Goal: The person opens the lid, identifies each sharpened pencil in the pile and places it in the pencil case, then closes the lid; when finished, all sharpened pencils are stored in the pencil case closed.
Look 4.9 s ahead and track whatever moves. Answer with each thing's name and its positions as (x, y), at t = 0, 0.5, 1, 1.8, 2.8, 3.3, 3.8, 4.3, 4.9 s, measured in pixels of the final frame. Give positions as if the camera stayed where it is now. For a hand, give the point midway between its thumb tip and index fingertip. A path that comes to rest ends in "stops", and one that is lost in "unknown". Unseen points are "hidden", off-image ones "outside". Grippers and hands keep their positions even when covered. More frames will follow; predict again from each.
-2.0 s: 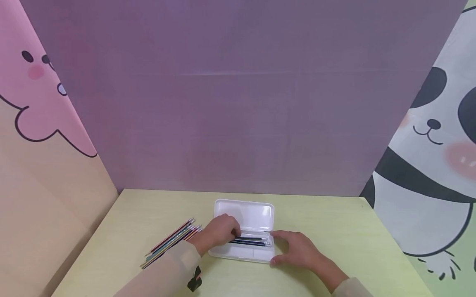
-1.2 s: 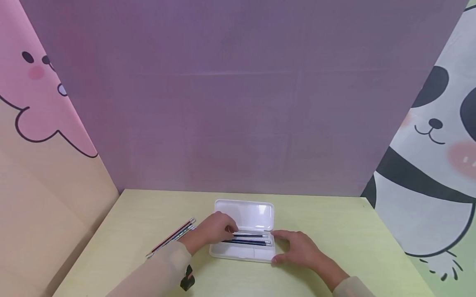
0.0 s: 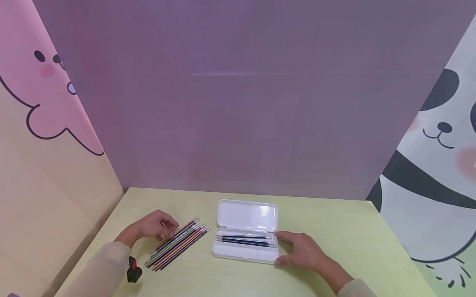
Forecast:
red striped pencil: (177, 234) (177, 234) (175, 234) (175, 227) (241, 222) (250, 233) (248, 239) stops
left hand: (187, 228) (187, 230) (187, 230) (186, 226) (248, 222) (257, 233) (253, 236) (253, 235) (250, 232)

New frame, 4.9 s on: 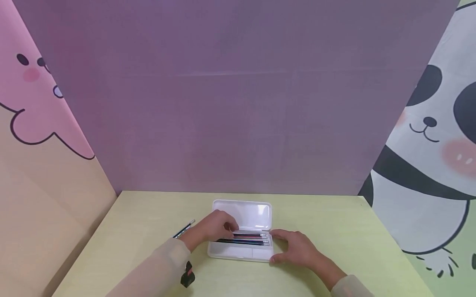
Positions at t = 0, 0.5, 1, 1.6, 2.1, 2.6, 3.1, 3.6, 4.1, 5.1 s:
black patterned pencil: (178, 234) (178, 234) (178, 234) (178, 234) (171, 238) (172, 234) (172, 230) (186, 217) (220, 216) (241, 234)
left hand: (244, 231) (219, 225) (192, 221) (185, 232) (185, 232) (183, 232) (183, 229) (196, 216) (226, 215) (247, 233)

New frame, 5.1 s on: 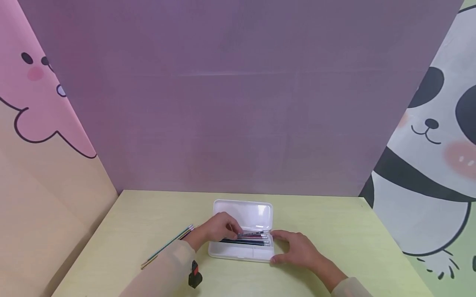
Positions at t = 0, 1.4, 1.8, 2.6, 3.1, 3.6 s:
white plastic pencil case: (242, 231) (242, 231) (241, 232) (242, 233) (242, 242) (242, 244)
left hand: (248, 233) (224, 222) (222, 228) (222, 230) (223, 231) (222, 234)
right hand: (278, 243) (279, 235) (278, 234) (278, 233) (279, 238) (279, 243)

